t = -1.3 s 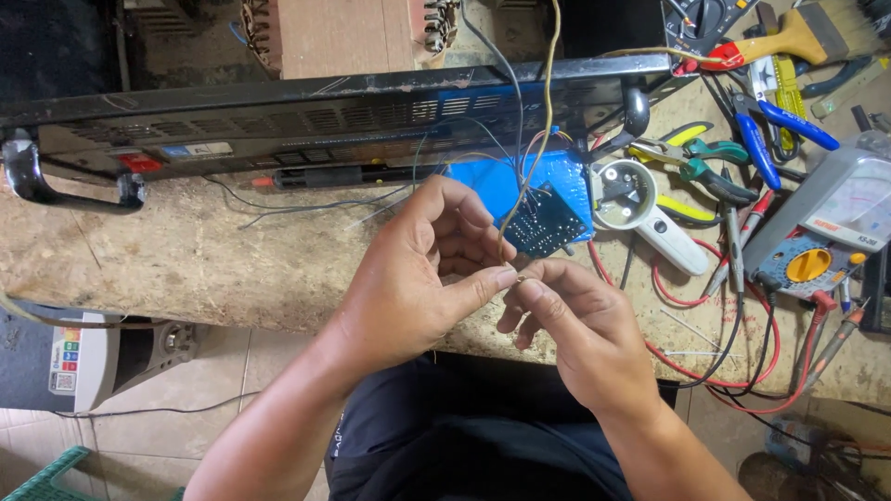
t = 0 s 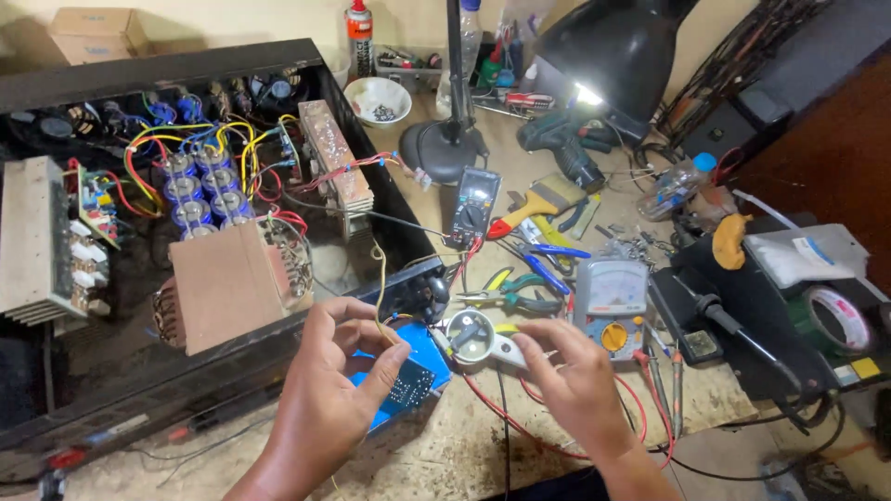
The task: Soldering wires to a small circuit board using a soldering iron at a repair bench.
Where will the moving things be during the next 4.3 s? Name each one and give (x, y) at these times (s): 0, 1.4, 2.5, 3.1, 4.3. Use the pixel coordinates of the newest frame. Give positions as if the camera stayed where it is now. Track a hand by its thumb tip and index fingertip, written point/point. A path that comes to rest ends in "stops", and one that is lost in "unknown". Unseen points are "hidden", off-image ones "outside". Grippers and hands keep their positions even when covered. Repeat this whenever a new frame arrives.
blue-handled wire cutters: (540, 259) (454, 418) (447, 407) (454, 410) (497, 409)
beige cable with stripped ends: (380, 295) (370, 312) (375, 311) (377, 312) (339, 305)
left hand: (403, 352)/(377, 322) (409, 362)/(371, 348) (414, 365)/(371, 352) (412, 367)/(374, 353) (383, 345)/(371, 339)
right hand: (516, 348)/(508, 335) (472, 424)/(453, 414) (448, 420)/(435, 416) (453, 422)/(458, 444) (450, 412)/(473, 373)

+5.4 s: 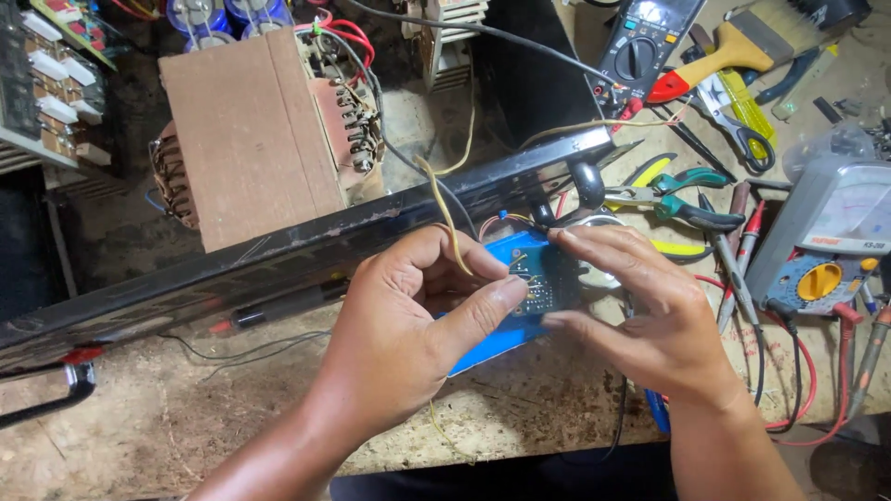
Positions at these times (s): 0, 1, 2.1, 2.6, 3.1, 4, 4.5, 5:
small dark green circuit board: (540, 281) (574, 279) (568, 281) (570, 281) (569, 281) (563, 305) (545, 294) (546, 291)
beige cable with stripped ends: (447, 223) (431, 203) (431, 203) (433, 203) (432, 204) (473, 228) (480, 223) (481, 222)
left hand: (519, 289)/(498, 289) (503, 274)/(482, 265) (507, 275)/(483, 267) (507, 274)/(485, 269) (507, 275)/(487, 267) (516, 300)/(502, 289) (503, 310)/(465, 289) (493, 309)/(458, 307)
right hand: (550, 320)/(561, 238) (617, 254)/(568, 298) (615, 259)/(570, 299) (615, 260)/(571, 301) (616, 261)/(575, 306) (583, 341)/(574, 282) (556, 331)/(568, 260) (557, 331)/(573, 263)

